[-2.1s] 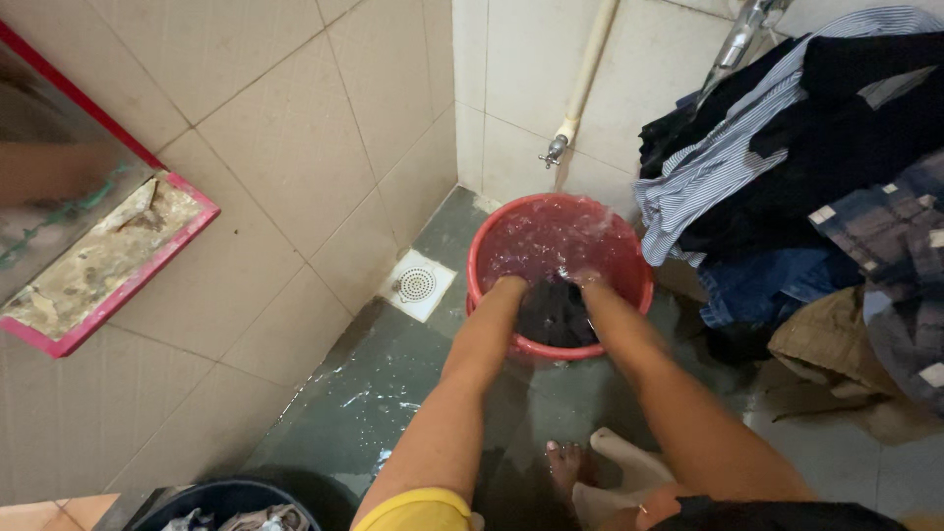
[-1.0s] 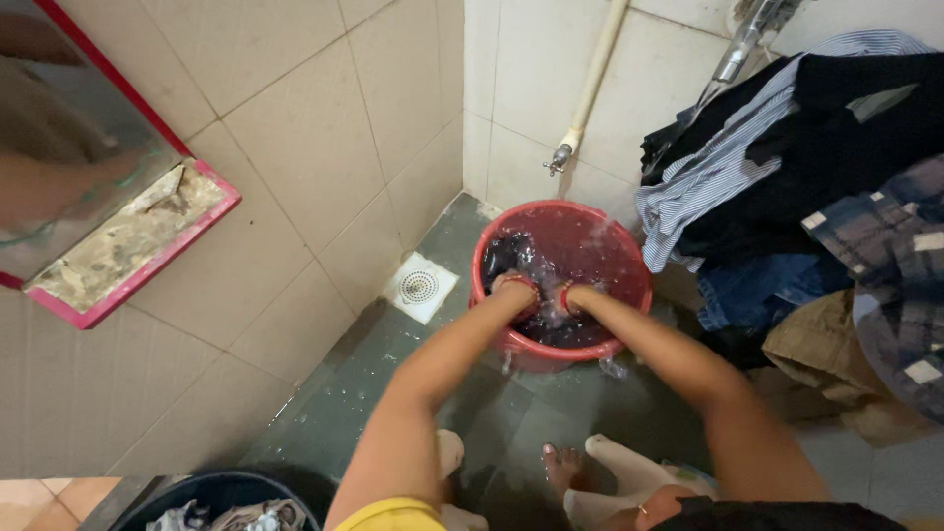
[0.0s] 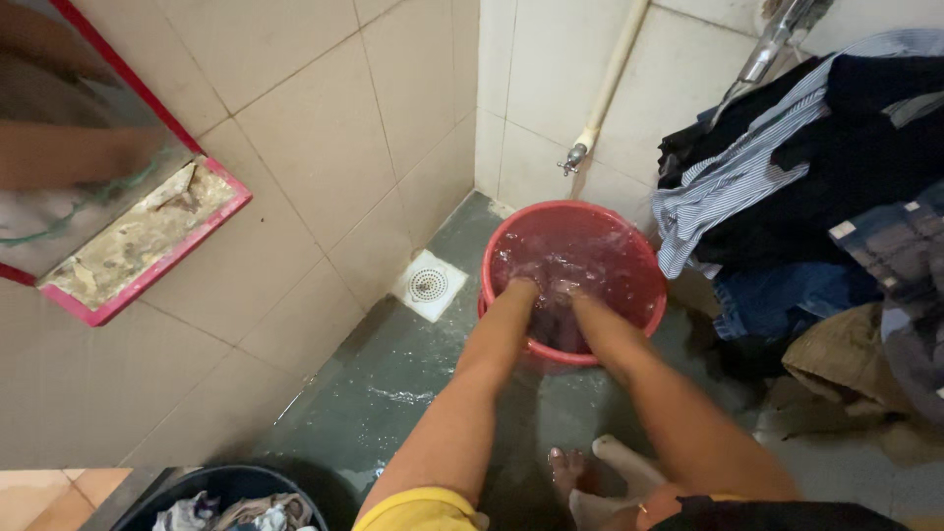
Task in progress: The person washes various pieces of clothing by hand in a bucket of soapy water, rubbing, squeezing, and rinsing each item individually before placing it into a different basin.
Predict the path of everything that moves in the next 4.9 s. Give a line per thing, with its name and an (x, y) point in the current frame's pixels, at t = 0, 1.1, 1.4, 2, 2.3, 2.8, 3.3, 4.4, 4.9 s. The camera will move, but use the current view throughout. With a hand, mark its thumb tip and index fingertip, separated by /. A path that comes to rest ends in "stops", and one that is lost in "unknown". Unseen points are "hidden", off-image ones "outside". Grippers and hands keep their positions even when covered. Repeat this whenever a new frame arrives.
small black garment: (552, 313) (568, 293) (542, 315) (583, 231) (567, 260) (549, 306) (551, 243) (570, 254) (370, 351)
left hand: (545, 285)/(535, 275) (582, 236)/(599, 219) (533, 274)/(546, 266) (527, 287)/(524, 287) (522, 290)/(521, 289) (540, 269)/(543, 263) (532, 240)/(561, 239) (546, 230)/(553, 232) (331, 341)/(329, 342)
right hand: (550, 298)/(543, 265) (586, 255)/(596, 215) (545, 305)/(541, 292) (609, 199)/(607, 173) (597, 223)/(585, 202) (546, 298)/(544, 288) (578, 199)/(587, 181) (559, 237)/(569, 251) (377, 343)/(382, 298)

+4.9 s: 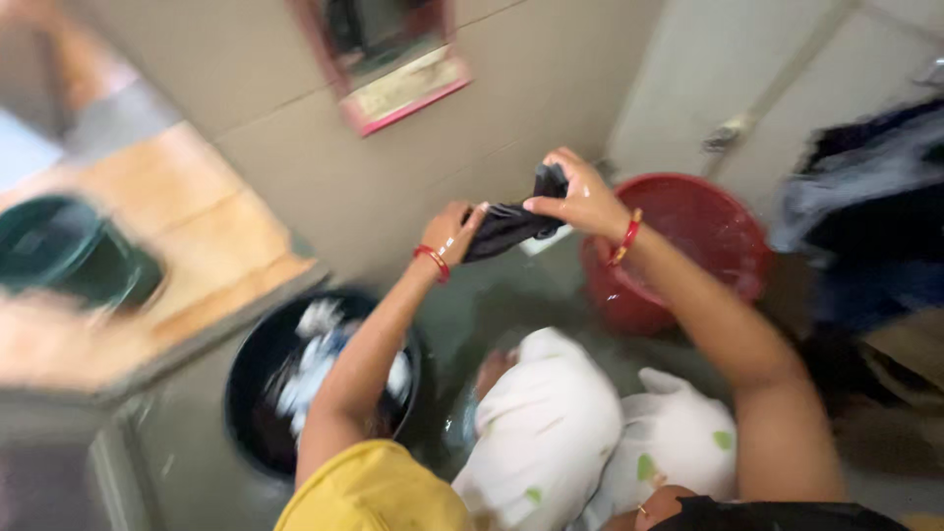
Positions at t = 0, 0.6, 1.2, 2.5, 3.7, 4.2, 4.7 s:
small black garment: (509, 224) (312, 361) stops
black garment with grey-blue trim: hidden hidden outside outside (652, 282) (701, 232) (666, 245)
left hand: (482, 206)/(474, 213) (287, 337)/(272, 352) (652, 279)/(658, 249) (723, 335)/(706, 317) (639, 270)/(636, 263) (753, 189)/(765, 176) (665, 212)/(666, 201)
right hand: (528, 209)/(543, 179) (414, 290)/(411, 276) outside outside (660, 287)/(660, 264) (702, 245)/(703, 222) (671, 247)/(681, 248)

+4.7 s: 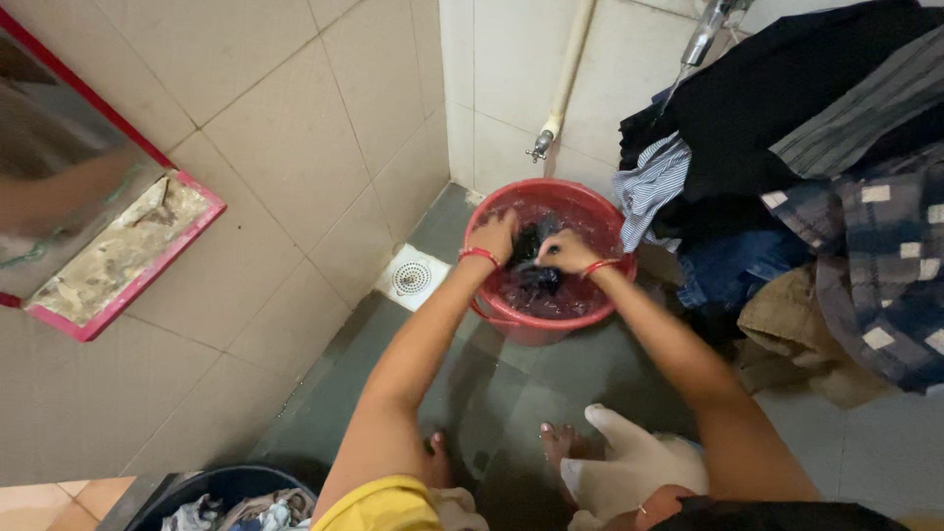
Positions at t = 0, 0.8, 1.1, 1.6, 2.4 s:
black garment with grey-blue trim: (531, 258) (540, 281) (532, 270) (538, 276) (570, 188)
left hand: (513, 231)/(509, 220) (512, 231)/(506, 221) (504, 238)/(500, 229) (516, 286)/(513, 280) (538, 178)/(529, 154)

